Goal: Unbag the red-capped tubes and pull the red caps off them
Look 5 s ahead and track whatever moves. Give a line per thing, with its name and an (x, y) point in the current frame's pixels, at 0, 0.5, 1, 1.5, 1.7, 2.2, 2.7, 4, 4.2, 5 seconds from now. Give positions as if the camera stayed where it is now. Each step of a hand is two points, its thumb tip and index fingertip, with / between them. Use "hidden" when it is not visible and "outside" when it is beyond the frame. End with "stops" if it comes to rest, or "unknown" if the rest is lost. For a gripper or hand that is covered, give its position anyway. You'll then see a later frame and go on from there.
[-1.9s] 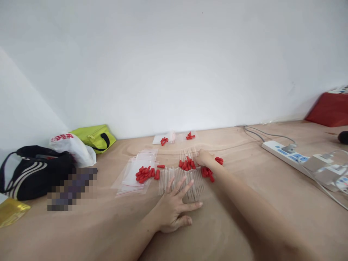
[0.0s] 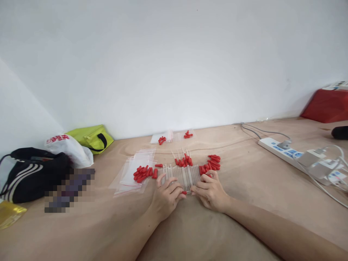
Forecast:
red cap: (184, 193) (184, 195) (160, 181) hidden hidden hidden hidden hidden hidden hidden
clear glass tube: (191, 192) (192, 194) (195, 182) (197, 174) hidden hidden hidden hidden hidden hidden
red cap: hidden hidden hidden hidden hidden (189, 160) (191, 160) (182, 193) (181, 196) (159, 181)
clear glass tube: hidden hidden hidden hidden hidden hidden (199, 164) (190, 192) (190, 195) (197, 179)
left hand: (185, 193)/(184, 194) (184, 193)/(182, 198) (158, 182)/(162, 178) (152, 171)/(151, 167) (161, 178)/(158, 169) (174, 198)/(170, 171) (172, 185)/(171, 176) (184, 196)/(185, 191) (183, 197)/(182, 198) (162, 186)/(165, 186)
right hand: (193, 192)/(191, 191) (195, 194)/(194, 196) (201, 184)/(197, 181) (198, 173)/(195, 171) (192, 179)/(193, 172) (192, 161)/(195, 163) (192, 164)/(195, 168) (192, 192)/(190, 191) (193, 195)/(192, 195) (201, 185)/(197, 184)

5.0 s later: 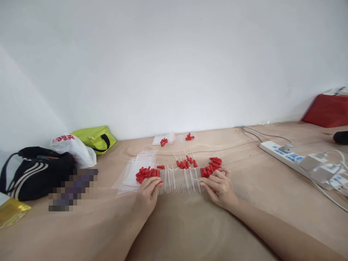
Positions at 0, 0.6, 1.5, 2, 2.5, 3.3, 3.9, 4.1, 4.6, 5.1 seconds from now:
red cap: hidden hidden (194, 160) (203, 165) (186, 193) (184, 199) (163, 182) (158, 189) (158, 189) hidden
clear glass tube: hidden hidden hidden (211, 165) (198, 193) (192, 197) (197, 176) (203, 176) hidden hidden
left hand: (164, 187)/(167, 187) (156, 173)/(154, 167) (178, 201)/(174, 175) (178, 200)/(174, 175) (185, 195)/(187, 189) (184, 198)/(183, 202) (162, 184)/(164, 182) (153, 177)/(154, 174) (161, 188)/(158, 178) (165, 191)/(163, 176)
right hand: (202, 186)/(199, 186) (197, 173)/(194, 172) (193, 163)/(196, 161) (202, 167)/(202, 167) (190, 196)/(186, 193) (196, 198)/(194, 199) (204, 180)/(200, 179) (206, 173)/(200, 171) (196, 180)/(196, 174) (197, 198)/(197, 175)

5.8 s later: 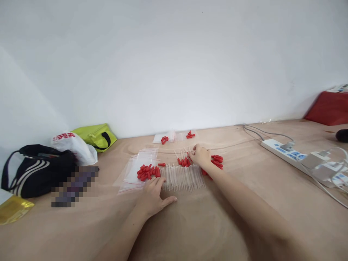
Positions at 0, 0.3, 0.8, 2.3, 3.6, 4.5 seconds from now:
red cap: (189, 155) (190, 155) hidden (186, 198) hidden hidden
clear glass tube: (186, 150) (187, 150) hidden (194, 197) (190, 176) hidden
left hand: (175, 198)/(167, 185) (176, 198)/(167, 185) (187, 196)/(182, 179) (184, 199)/(183, 205) (174, 192)/(171, 179) (172, 191)/(170, 178)

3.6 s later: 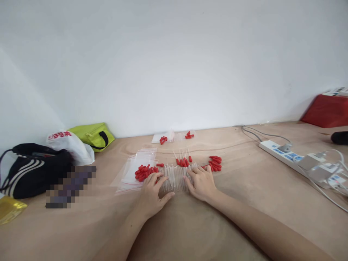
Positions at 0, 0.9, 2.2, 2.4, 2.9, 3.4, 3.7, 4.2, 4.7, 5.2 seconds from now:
red cap: hidden (188, 158) (186, 199) (186, 199) (177, 196) (145, 173) hidden hidden hidden hidden
clear glass tube: hidden hidden (193, 198) (194, 199) (196, 193) (200, 171) (200, 167) hidden hidden hidden
left hand: (172, 192)/(169, 180) (170, 191)/(168, 178) (184, 198)/(184, 203) (183, 198)/(184, 203) (175, 195)/(175, 203) (148, 172)/(148, 168) (161, 180)/(157, 170) (180, 200)/(171, 171) (196, 195)/(182, 163) (197, 192)/(183, 163)
right hand: (187, 176)/(188, 174) (193, 158)/(186, 158) (194, 197)/(194, 197) (194, 198)/(194, 198) (201, 192)/(198, 191) (207, 177)/(201, 170) (203, 167)/(202, 170) (188, 180)/(191, 175) (196, 158)/(193, 158) (193, 158)/(191, 158)

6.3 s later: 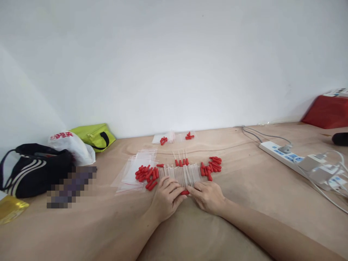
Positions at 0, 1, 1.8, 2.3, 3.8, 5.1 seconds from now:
red cap: (185, 192) (144, 178) hidden hidden hidden hidden
clear glass tube: (192, 191) (188, 173) hidden hidden hidden hidden
red cap: (187, 162) (187, 162) (187, 162) (190, 162) (185, 199) hidden
clear glass tube: (185, 154) (185, 154) (185, 154) (187, 153) (192, 200) (184, 174)
left hand: (186, 196)/(186, 191) (153, 173)/(149, 175) (179, 201)/(172, 174) (183, 192)/(172, 167) (185, 199)/(184, 202) (156, 175)/(152, 168)
right hand: (191, 193)/(189, 191) (190, 174)/(186, 172) (191, 157)/(191, 155) (187, 157)/(188, 154) (192, 199)/(192, 200) (184, 174)/(184, 176)

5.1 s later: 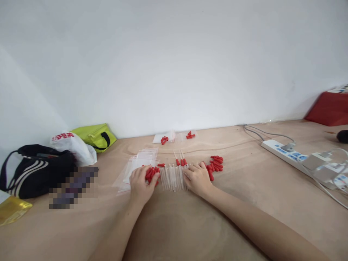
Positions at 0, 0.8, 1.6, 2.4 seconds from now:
red cap: (185, 162) (184, 162) (186, 187) (184, 196)
clear glass tube: (183, 154) (182, 154) (199, 184) (192, 195)
left hand: (157, 174)/(153, 167) (178, 197)/(168, 167) (186, 197)/(186, 184) (184, 196)/(182, 199)
right hand: (185, 173)/(186, 176) (186, 161)/(186, 159) (188, 190)/(187, 187) (194, 197)/(193, 197)

